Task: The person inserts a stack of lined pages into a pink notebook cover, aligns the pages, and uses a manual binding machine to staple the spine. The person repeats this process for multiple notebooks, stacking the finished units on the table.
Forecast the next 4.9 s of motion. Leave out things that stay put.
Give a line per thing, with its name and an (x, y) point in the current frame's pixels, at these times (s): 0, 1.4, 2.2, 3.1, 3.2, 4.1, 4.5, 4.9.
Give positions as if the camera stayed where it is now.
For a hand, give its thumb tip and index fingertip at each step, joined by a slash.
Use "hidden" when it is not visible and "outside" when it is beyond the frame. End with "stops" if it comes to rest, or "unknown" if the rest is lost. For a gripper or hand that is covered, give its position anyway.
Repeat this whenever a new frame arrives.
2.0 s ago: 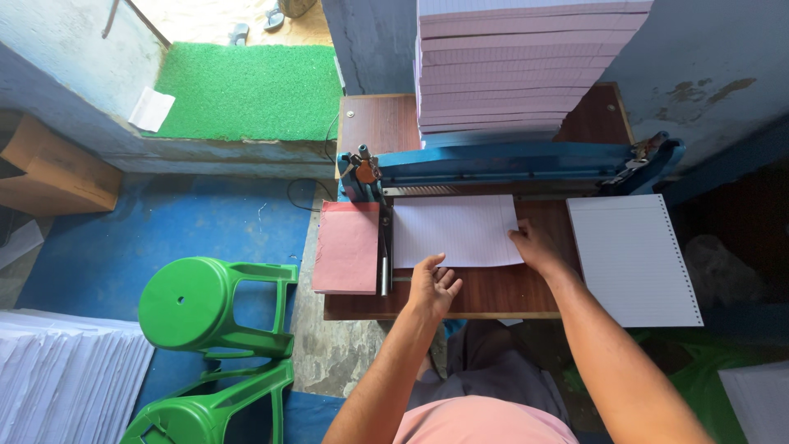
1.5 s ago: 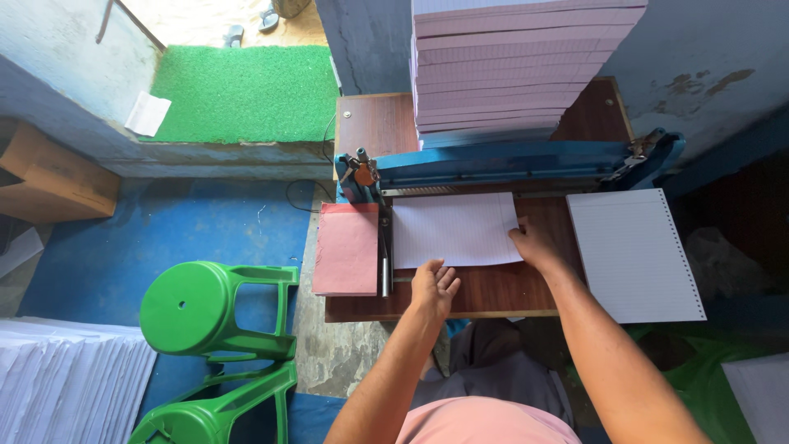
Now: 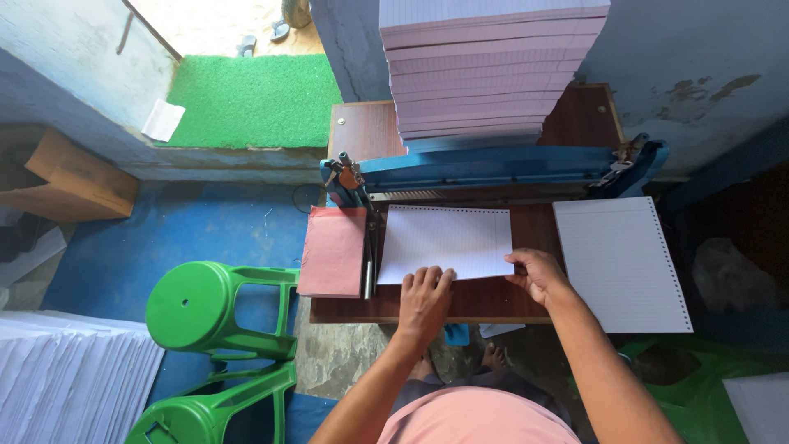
batch of lined pages: (446, 243) (600, 277) (626, 263) (632, 264) (632, 264) (619, 266) stops
left hand: (445, 291)/(447, 271) (568, 241)/(563, 238) (589, 252)/(583, 242) (606, 252)/(603, 245) (606, 252)/(605, 248) (572, 205)/(565, 211) (506, 182)/(499, 187) (479, 193)/(472, 196)
right hand: (504, 251)/(502, 249) (670, 255)/(660, 247) (679, 242)/(681, 236) (686, 240)/(690, 240) (688, 235)/(689, 241) (726, 128)/(738, 124) (566, 9)/outside (525, 11)/outside

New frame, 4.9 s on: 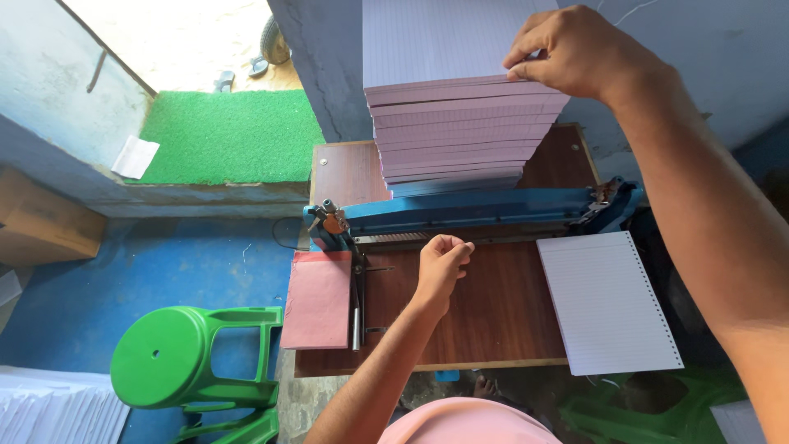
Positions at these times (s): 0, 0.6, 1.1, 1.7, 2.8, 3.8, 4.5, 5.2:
batch of lined pages: (456, 31) (458, 17) (461, 15) (460, 41) (468, 252) (460, 271) stops
left hand: (470, 244)/(463, 247) (472, 209)/(465, 209) (435, 51)/(447, 34) (424, 77)/(434, 67) (384, 249)/(371, 250) (394, 278)/(398, 269) (385, 275)/(392, 266) (386, 272)/(393, 267)
right hand: (511, 76)/(511, 62) (513, 63)/(520, 58) (517, 45)/(524, 42) (554, 83)/(556, 64) (559, 245)/(557, 240) (516, 270)/(514, 263) (514, 266)/(511, 258) (531, 265)/(530, 260)

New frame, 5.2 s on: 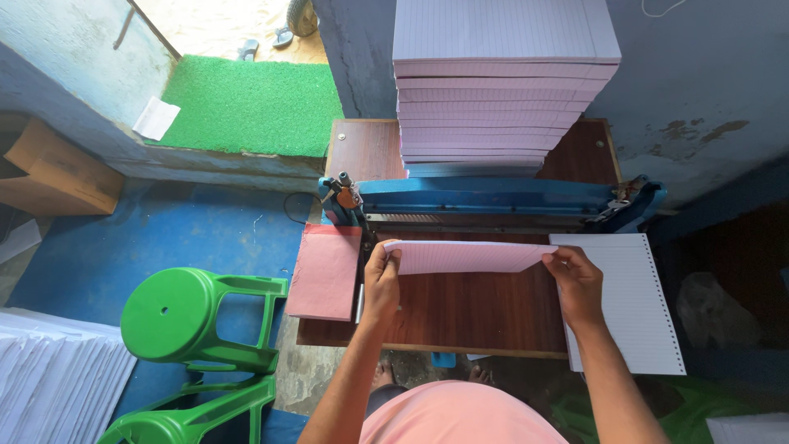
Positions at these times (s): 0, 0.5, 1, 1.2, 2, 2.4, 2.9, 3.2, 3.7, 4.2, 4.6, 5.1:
batch of lined pages: (470, 257) (469, 253) (471, 267) (469, 280) (460, 258) (442, 257) (431, 257) (430, 257) (421, 259) stops
left hand: (397, 251)/(405, 247) (397, 247)/(403, 240) (394, 284)/(412, 271) (393, 307)/(413, 292) (388, 288)/(400, 257) (414, 309)/(413, 295) (413, 293)/(415, 292) (410, 290)/(408, 291) (396, 285)/(395, 286) (399, 281)/(398, 281) (398, 283)/(397, 284) (392, 285)/(395, 291)
right hand: (547, 259)/(546, 253) (560, 250)/(546, 248) (553, 277)/(547, 274) (541, 301)/(537, 299) (525, 276)/(523, 271) (505, 273)/(502, 268) (490, 273)/(488, 267) (490, 271)/(489, 265) (468, 254)/(467, 261) (469, 254)/(473, 247) stops

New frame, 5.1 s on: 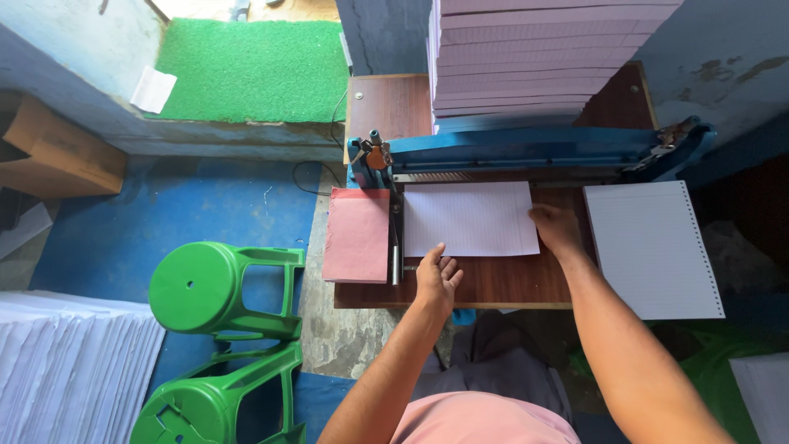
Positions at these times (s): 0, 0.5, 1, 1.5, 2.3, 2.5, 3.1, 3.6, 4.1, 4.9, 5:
batch of lined pages: (470, 220) (470, 219) (471, 218) (472, 219) (476, 229) (479, 231) (490, 225) (577, 189) (619, 242) (672, 253) (674, 253)
left hand: (440, 246)/(437, 252) (437, 245)/(438, 253) (438, 244)/(439, 255) (439, 251)/(444, 251) (443, 264)/(447, 268) (454, 269)/(453, 287) (502, 254)/(510, 242) (555, 193)/(554, 182) (586, 229)/(581, 231) (632, 241)/(618, 229) (630, 241)/(615, 228)
right hand: (525, 204)/(527, 200) (526, 206)/(527, 201) (529, 205)/(529, 199) (531, 206)/(530, 201) (536, 244)/(532, 245) (540, 249)/(536, 248) (561, 232)/(553, 235) (600, 211)/(586, 200) (679, 244)/(668, 240) (719, 245)/(725, 235) (719, 245)/(726, 234)

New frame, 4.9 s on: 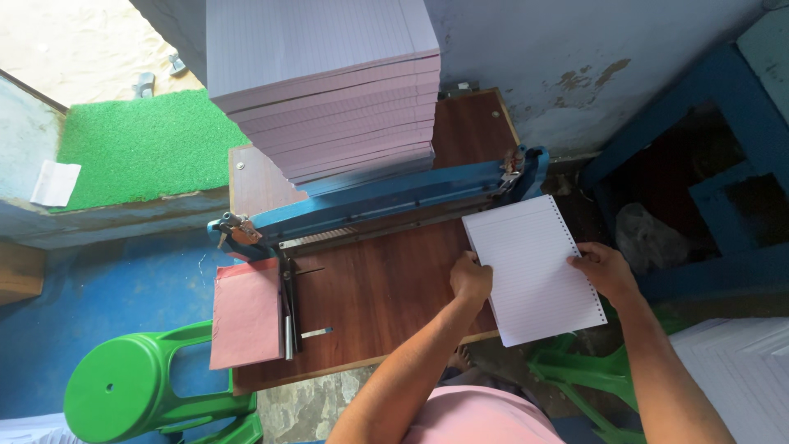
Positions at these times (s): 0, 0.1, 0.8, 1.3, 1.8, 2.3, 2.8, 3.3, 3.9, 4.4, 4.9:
batch of lined pages: hidden hidden hidden hidden hidden hidden (271, 15) (275, 17) (276, 11) (269, 5) outside
left hand: (488, 269)/(478, 258) (486, 270)/(475, 257) (484, 269)/(476, 258) (503, 263)/(486, 263) (476, 247)/(469, 243) (335, 173)/(339, 163) (187, 130)/(171, 92) (206, 92)/(190, 59) (184, 65)/(193, 67) (164, 19)/(163, 25) outside/(178, 28)
right hand: (565, 258)/(573, 244) (565, 257)/(573, 243) (566, 256)/(575, 245) (558, 242)/(567, 261) (565, 205)/(580, 202) (419, 83)/(421, 64) (341, 68)/(340, 47) (339, 68)/(344, 49) (339, 66)/(342, 48) (334, 61)/(344, 50) (334, 46)/(345, 46)

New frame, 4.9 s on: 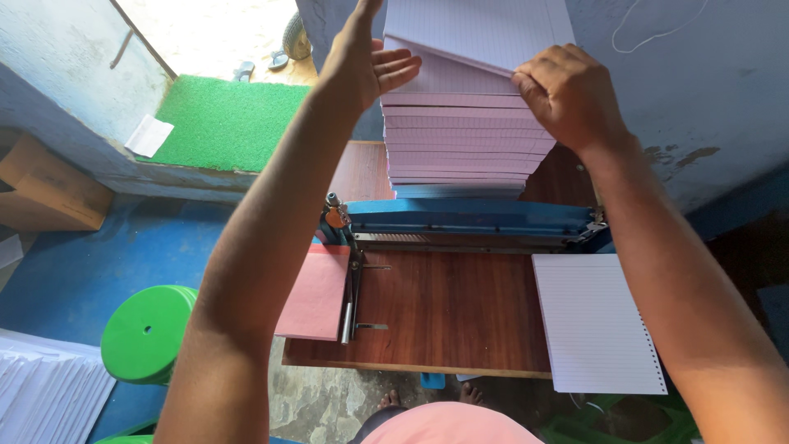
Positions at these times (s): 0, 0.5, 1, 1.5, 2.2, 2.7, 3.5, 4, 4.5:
batch of lined pages: (478, 27) (481, 30) (480, 69) (476, 136) (463, 287) (448, 317) (451, 281) (452, 277) (447, 275)
left hand: outside/(377, 37) (401, 29)/(388, 26) (389, 82)/(393, 76) (380, 169)/(381, 149) (387, 288)/(393, 272) (384, 327)/(387, 313) (386, 283)/(382, 271) (386, 275)/(390, 269) (381, 274)/(386, 267)
right hand: (518, 77)/(523, 79) (511, 93)/(525, 73) (608, 92)/(592, 103) (569, 142)/(552, 149) (528, 281)/(523, 263) (501, 323)/(505, 301) (499, 291)/(505, 280) (504, 279)/(505, 269) (502, 276)/(503, 266)

